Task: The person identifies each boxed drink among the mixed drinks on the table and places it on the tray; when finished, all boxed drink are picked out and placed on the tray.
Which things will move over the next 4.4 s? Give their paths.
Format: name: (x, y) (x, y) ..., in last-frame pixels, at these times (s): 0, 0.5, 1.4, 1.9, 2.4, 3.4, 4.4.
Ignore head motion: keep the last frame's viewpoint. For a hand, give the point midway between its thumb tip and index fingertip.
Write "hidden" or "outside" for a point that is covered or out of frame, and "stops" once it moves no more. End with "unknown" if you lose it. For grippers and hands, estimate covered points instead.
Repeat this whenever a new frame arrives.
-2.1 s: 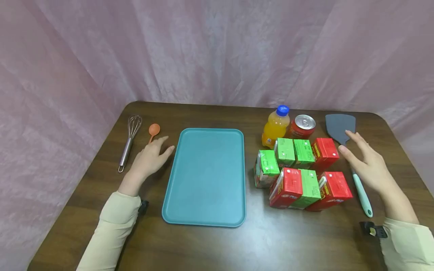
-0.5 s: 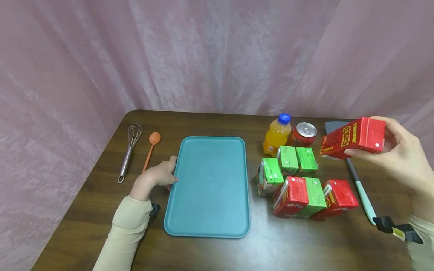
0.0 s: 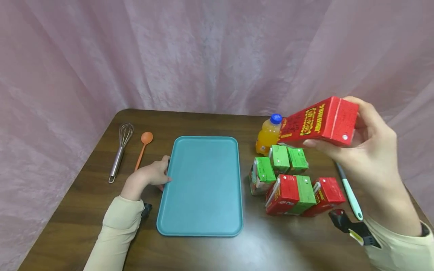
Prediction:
red drink carton: (319, 123) (221, 131) (178, 137) stops
red drink carton: (325, 196) (325, 196) (325, 196) (325, 196) (325, 196) (326, 196) (351, 173)
right hand: (317, 124) (217, 129) (177, 131) (182, 151) (249, 170) (314, 192) (351, 173)

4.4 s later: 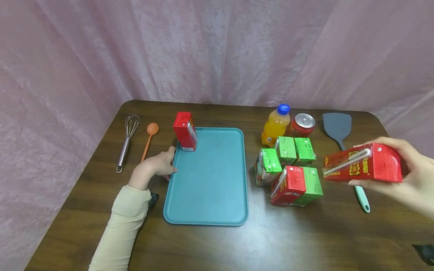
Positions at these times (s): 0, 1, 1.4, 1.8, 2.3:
red drink carton: (362, 163) (233, 128) (212, 128) (203, 130) (203, 131)
right hand: (362, 163) (233, 124) (208, 122) (202, 122) (208, 122)

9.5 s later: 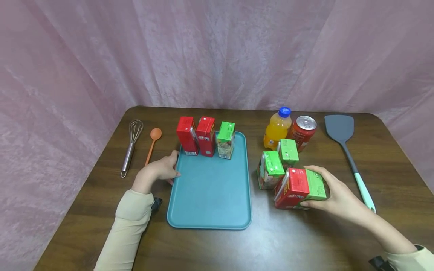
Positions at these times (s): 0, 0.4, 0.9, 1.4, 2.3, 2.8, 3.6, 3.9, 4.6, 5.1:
green carton with yellow flowers: (314, 187) (323, 190) (358, 163) (311, 143) (198, 164) (188, 165) stops
right hand: (300, 185) (314, 188) (356, 164) (317, 146) (189, 162) (180, 160) (224, 166) (260, 167) (286, 183) (286, 188)

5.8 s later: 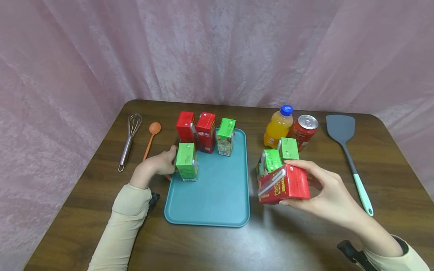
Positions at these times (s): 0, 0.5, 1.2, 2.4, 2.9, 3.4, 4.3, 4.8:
red drink carton: (284, 184) (249, 171) (210, 159) stops
green carton with yellow flowers: (288, 149) (288, 149) (288, 149) (288, 149) (288, 149) (288, 149) (291, 149) (303, 140)
right hand: (283, 184) (245, 170) (203, 156) (227, 152) (276, 147) (286, 147) (284, 147) (304, 137)

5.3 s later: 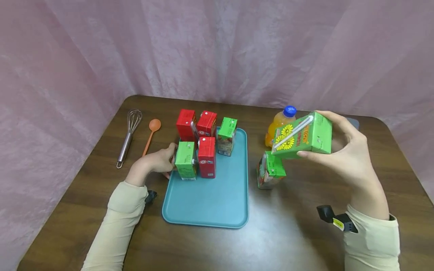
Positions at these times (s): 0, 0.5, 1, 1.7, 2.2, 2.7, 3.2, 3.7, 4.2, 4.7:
green carton with yellow flowers: (302, 135) (245, 146) (228, 163) stops
bright green drink carton: (271, 170) (271, 170) (271, 170) (271, 170) (271, 170) (273, 170) (273, 169) (268, 175) (223, 192) (184, 202)
right hand: (306, 136) (242, 143) (222, 158) (224, 158) (249, 163) (264, 164) (265, 165) (258, 172) (216, 186) (180, 197)

